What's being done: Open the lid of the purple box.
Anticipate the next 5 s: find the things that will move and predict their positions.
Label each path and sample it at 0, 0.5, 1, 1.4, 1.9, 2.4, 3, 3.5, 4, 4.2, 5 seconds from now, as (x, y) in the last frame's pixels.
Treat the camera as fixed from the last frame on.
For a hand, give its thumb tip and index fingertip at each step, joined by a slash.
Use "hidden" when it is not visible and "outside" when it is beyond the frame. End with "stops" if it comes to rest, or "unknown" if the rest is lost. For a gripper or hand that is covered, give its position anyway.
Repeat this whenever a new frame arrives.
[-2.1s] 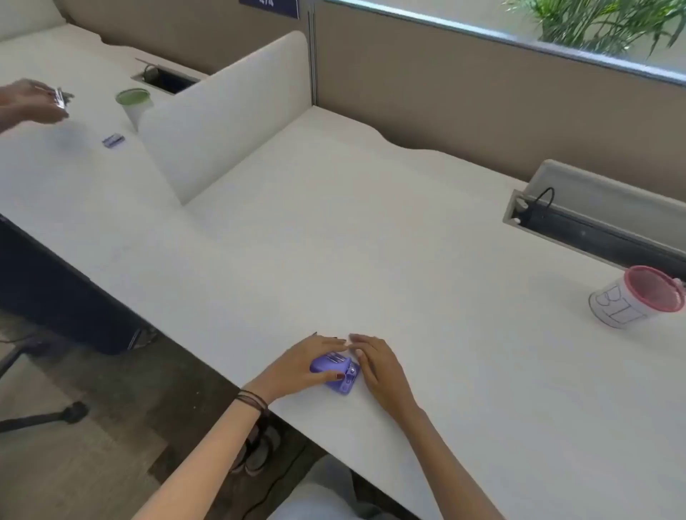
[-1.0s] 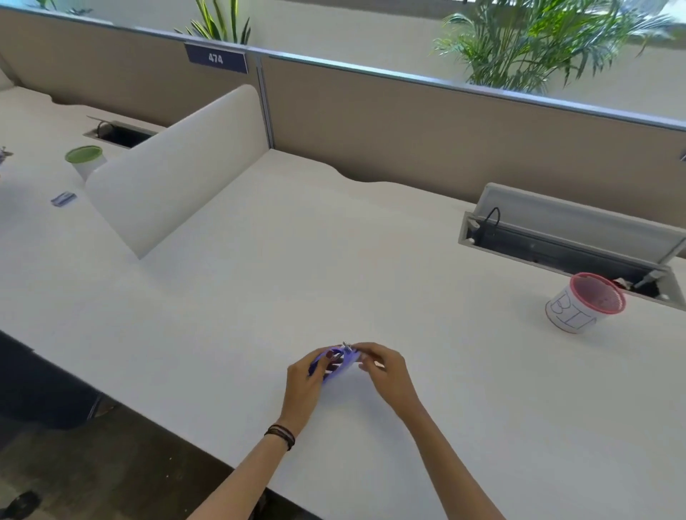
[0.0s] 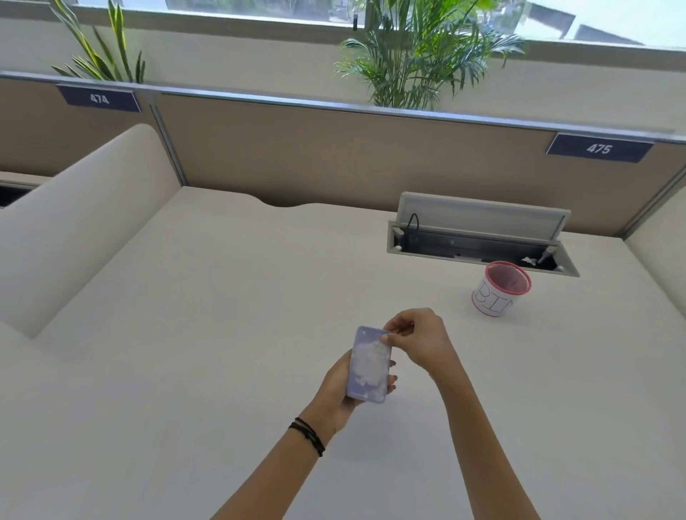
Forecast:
purple box-shaped hole punch: (369, 366) (367, 363) (371, 366) (373, 362) (376, 358) (380, 358) (382, 354) (383, 351) (387, 349) (386, 348) (361, 325)
translucent plastic lid: (369, 365) (367, 363) (372, 367) (374, 364) (377, 359) (382, 358) (385, 352) (386, 349) (389, 347) (388, 347) (364, 324)
left hand: (365, 345)/(385, 357) (356, 337)/(382, 354) (352, 332)/(389, 350) (354, 332)/(386, 350) (361, 327)/(388, 345) (363, 328)/(396, 347) (367, 327)/(396, 345) (366, 326)/(399, 343) (369, 324)/(400, 341) (367, 324)/(398, 338) (342, 307)/(370, 313)
right hand: (384, 338)/(386, 334) (381, 332)/(381, 330) (368, 326)/(368, 326) (374, 321)/(373, 321) (377, 317)/(373, 317) (383, 317)/(376, 319) (386, 318)/(383, 313) (389, 322)/(400, 319) (392, 314)/(399, 315) (393, 312)/(398, 313) (371, 352)/(366, 338)

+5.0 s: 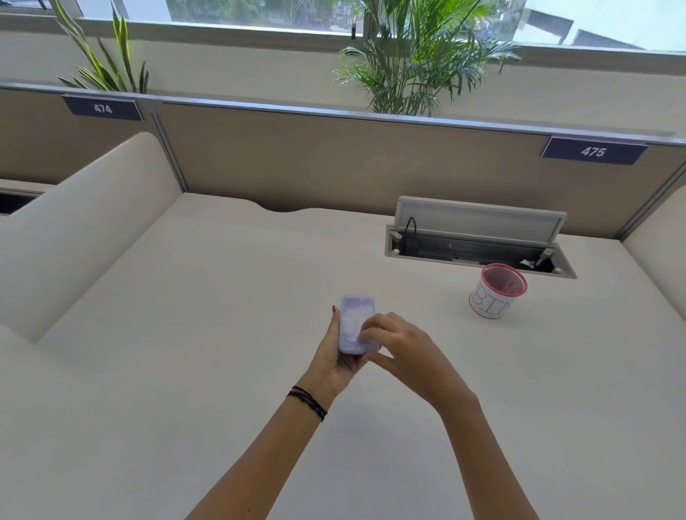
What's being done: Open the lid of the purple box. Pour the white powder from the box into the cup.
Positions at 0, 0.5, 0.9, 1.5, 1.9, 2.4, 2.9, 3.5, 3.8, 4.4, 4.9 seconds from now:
purple box-shaped hole punch: (357, 327) (355, 320) (356, 317) (359, 317) (362, 322) (345, 337) (309, 331) (331, 325) (358, 322) (381, 322) (393, 317)
translucent plastic lid: (357, 325) (355, 317) (356, 313) (363, 302) (385, 283) (397, 304) (343, 402) (321, 472) stops
left hand: (337, 309)/(365, 315) (335, 304)/(362, 306) (336, 301)/(364, 303) (339, 301)/(366, 303) (343, 306)/(373, 313) (328, 318)/(359, 328) (292, 316)/(324, 320) (310, 310)/(345, 314) (336, 307)/(369, 310) (357, 308)/(388, 309) (368, 302)/(397, 301)
right hand: (366, 353)/(361, 339) (372, 349)/(365, 344) (371, 351)/(367, 339) (384, 331)/(382, 316) (410, 294)/(414, 281) (430, 306)/(431, 300) (368, 381)/(361, 380) (347, 394)/(341, 395) (410, 326)/(401, 318) (415, 324)/(412, 312) (435, 328)/(429, 304)

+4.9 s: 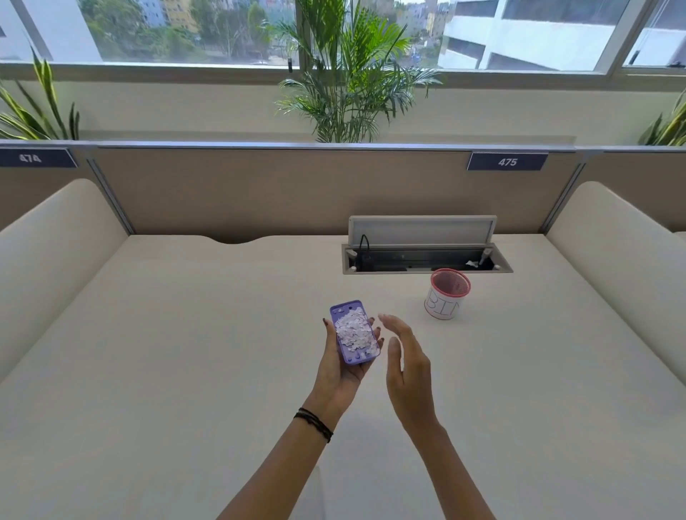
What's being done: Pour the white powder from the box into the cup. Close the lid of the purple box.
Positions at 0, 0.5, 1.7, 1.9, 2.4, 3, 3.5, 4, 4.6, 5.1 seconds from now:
purple box-shaped hole punch: (354, 332) (370, 327) (450, 303) (472, 296) (472, 283) (459, 277) (443, 282) (456, 278) (375, 352) (339, 388)
left hand: (328, 323)/(356, 317) (351, 328)/(373, 320) (342, 348)/(342, 337) (334, 362)/(333, 343) (335, 371)/(332, 343) (334, 372)/(332, 344) (335, 371)/(332, 344) (333, 372)/(332, 345) (332, 368)/(340, 359) (327, 386)/(329, 370)
right hand: (390, 337)/(382, 317) (364, 350)/(392, 315) (449, 307)/(464, 301) (469, 295)/(488, 294) (460, 286)/(486, 272) (455, 289)/(462, 262) (450, 298)/(439, 270) (448, 289)/(466, 264) (372, 361)/(387, 341) (339, 398)/(352, 381)

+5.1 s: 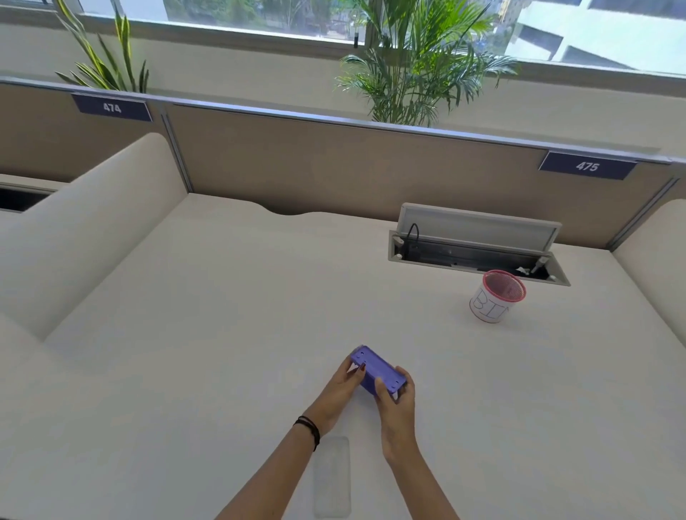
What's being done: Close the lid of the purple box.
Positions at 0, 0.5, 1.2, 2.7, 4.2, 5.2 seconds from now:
purple box-shaped hole punch: (377, 371) (341, 372) (329, 373) (333, 380) (338, 381) (351, 381)
translucent plastic lid: (332, 477) (332, 477) (336, 462) (346, 371) (339, 379) (352, 378)
left hand: (367, 366)/(369, 352) (329, 360)/(340, 353) (310, 361)/(333, 359) (321, 366)/(340, 368) (335, 368)/(346, 367) (347, 358)/(350, 364)
right hand: (377, 380)/(390, 366) (345, 408)/(355, 378) (353, 431)/(348, 430) (364, 390)/(364, 393) (353, 400)/(352, 400) (349, 401)/(358, 399)

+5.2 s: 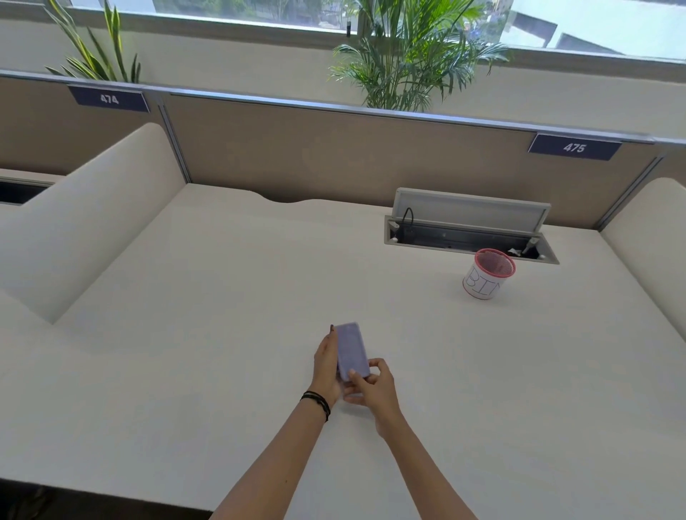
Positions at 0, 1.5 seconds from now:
purple box-shaped hole punch: (350, 353) (298, 397)
left hand: (347, 332)/(349, 338) (299, 403)/(312, 359)
right hand: (349, 370)/(358, 369) (315, 385)/(309, 394)

